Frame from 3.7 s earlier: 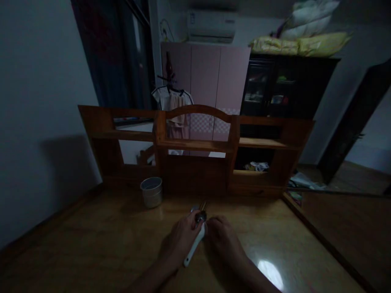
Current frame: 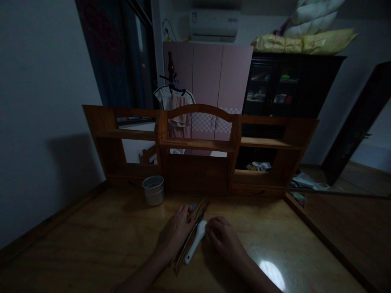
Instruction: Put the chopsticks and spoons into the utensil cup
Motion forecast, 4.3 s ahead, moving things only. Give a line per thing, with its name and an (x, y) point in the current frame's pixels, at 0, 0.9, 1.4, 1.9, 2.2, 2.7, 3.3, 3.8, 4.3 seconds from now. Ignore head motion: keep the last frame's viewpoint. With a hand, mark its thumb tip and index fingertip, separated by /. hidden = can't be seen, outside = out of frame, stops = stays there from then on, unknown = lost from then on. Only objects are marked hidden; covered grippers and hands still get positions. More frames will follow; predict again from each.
left hand: (191, 217)/(192, 214) (190, 214)/(193, 210) (193, 212)/(198, 207) (195, 214)/(200, 211) (197, 217)/(200, 212) (195, 217)/(201, 211) (193, 213)/(197, 208) (194, 212)/(198, 207) (195, 210)/(199, 211)
right hand: (213, 231)/(207, 232) (208, 234)/(201, 221) (202, 247)/(200, 217) unknown

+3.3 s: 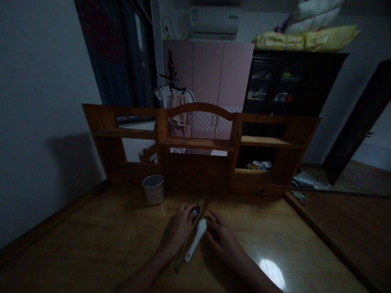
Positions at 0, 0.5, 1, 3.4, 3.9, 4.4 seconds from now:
grey utensil cup: (153, 189) (153, 189) (153, 189) (181, 178) (233, 201) (233, 202)
left hand: (193, 212)/(198, 206) (194, 211)/(199, 206) (195, 208)/(199, 209) (198, 184)/(189, 173) (241, 216)/(232, 194) (234, 216)/(222, 188)
right hand: (208, 233)/(202, 224) (208, 236)/(203, 223) (208, 236)/(201, 222) (216, 226)/(214, 226) (219, 233)/(222, 246) (222, 230)/(224, 241)

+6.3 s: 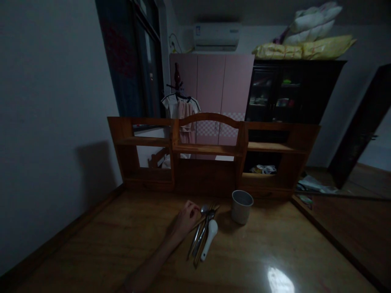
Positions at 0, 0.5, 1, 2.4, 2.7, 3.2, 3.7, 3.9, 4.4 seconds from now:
wooden chopstick: (195, 225) hidden hidden hidden (190, 238) (202, 202) (227, 209) (231, 208) (235, 211)
wooden chopstick: hidden hidden hidden hidden hidden (199, 202) (225, 209) (228, 209) (232, 214)
left hand: (196, 209)/(201, 211) (198, 211)/(202, 213) (203, 216)/(202, 216) (205, 220)/(207, 212) (202, 220)/(204, 214) (197, 209)/(197, 194) (216, 235)/(225, 219) (220, 233)/(223, 212) (225, 232)/(227, 241)

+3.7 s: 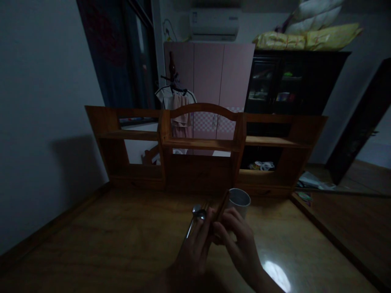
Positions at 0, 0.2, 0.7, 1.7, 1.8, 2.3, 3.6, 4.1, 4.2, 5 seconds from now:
white ceramic spoon: (200, 245) (200, 245) (200, 245) (200, 245) (200, 245) (200, 245) (180, 225) (177, 223) stops
wooden chopstick: (219, 214) (223, 213) (228, 217) (225, 222) (226, 221) (229, 212) (219, 244) (222, 215) (223, 215) (227, 212)
wooden chopstick: (217, 213) (221, 212) (225, 220) (201, 213) (194, 216) (186, 237) (183, 216) stops
wooden chopstick: hidden hidden hidden hidden hidden hidden (198, 240) (196, 241) (195, 241) (206, 217)
left hand: (206, 243)/(217, 225) (211, 240)/(215, 215) (217, 240)/(219, 250) (203, 220)/(200, 203) (198, 216)/(194, 199) (194, 228)/(198, 211) (185, 216)/(176, 228) (204, 232)/(203, 233) (204, 233)/(201, 232) (210, 209)/(209, 218)
right hand: (218, 226)/(215, 226) (223, 218)/(222, 221) (231, 213)/(229, 211) (227, 218)/(225, 202) (227, 217)/(226, 200) (226, 213)/(226, 201) (219, 226)/(217, 213) (221, 218)/(225, 199) (223, 218)/(226, 198) (227, 216)/(231, 198)

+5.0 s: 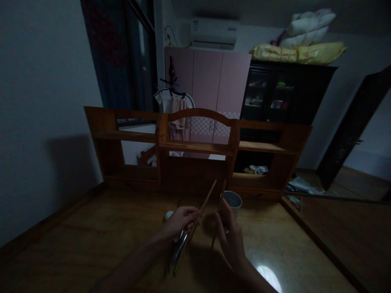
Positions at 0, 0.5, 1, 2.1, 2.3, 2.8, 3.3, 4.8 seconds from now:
wooden chopstick: (219, 213) (216, 217) (214, 219) (213, 218) (213, 218) (212, 216) (215, 214) (199, 246)
wooden chopstick: (199, 218) (208, 219) (211, 219) (211, 218) (211, 218) (211, 217) (214, 213) (198, 244)
left hand: (202, 210)/(202, 219) (208, 227)/(207, 224) (209, 231)/(211, 229) (210, 238)/(214, 236) (211, 240)/(214, 238) (210, 238)/(216, 235) (195, 227)/(196, 227) (198, 219)/(197, 224)
right hand: (218, 217)/(223, 199) (217, 222)/(219, 205) (215, 224)/(216, 208) (214, 227)/(213, 213) (214, 226)/(213, 214) (211, 228)/(209, 225) (213, 223)/(213, 224) (198, 230)/(200, 236)

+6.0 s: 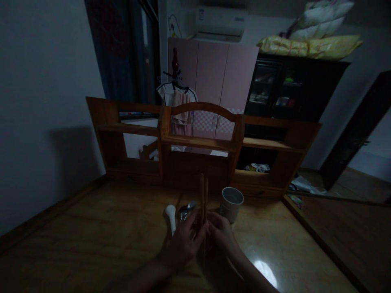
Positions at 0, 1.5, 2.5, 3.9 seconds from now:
wooden chopstick: hidden (216, 215) (204, 248) (217, 241)
wooden chopstick: hidden hidden (181, 211) (175, 206)
wooden chopstick: hidden (211, 216) (186, 257) (186, 257)
wooden chopstick: (202, 212) (186, 240) stops
left hand: (205, 226)/(203, 206) (215, 233)/(219, 233) (191, 204)/(190, 208) (183, 197)/(187, 204)

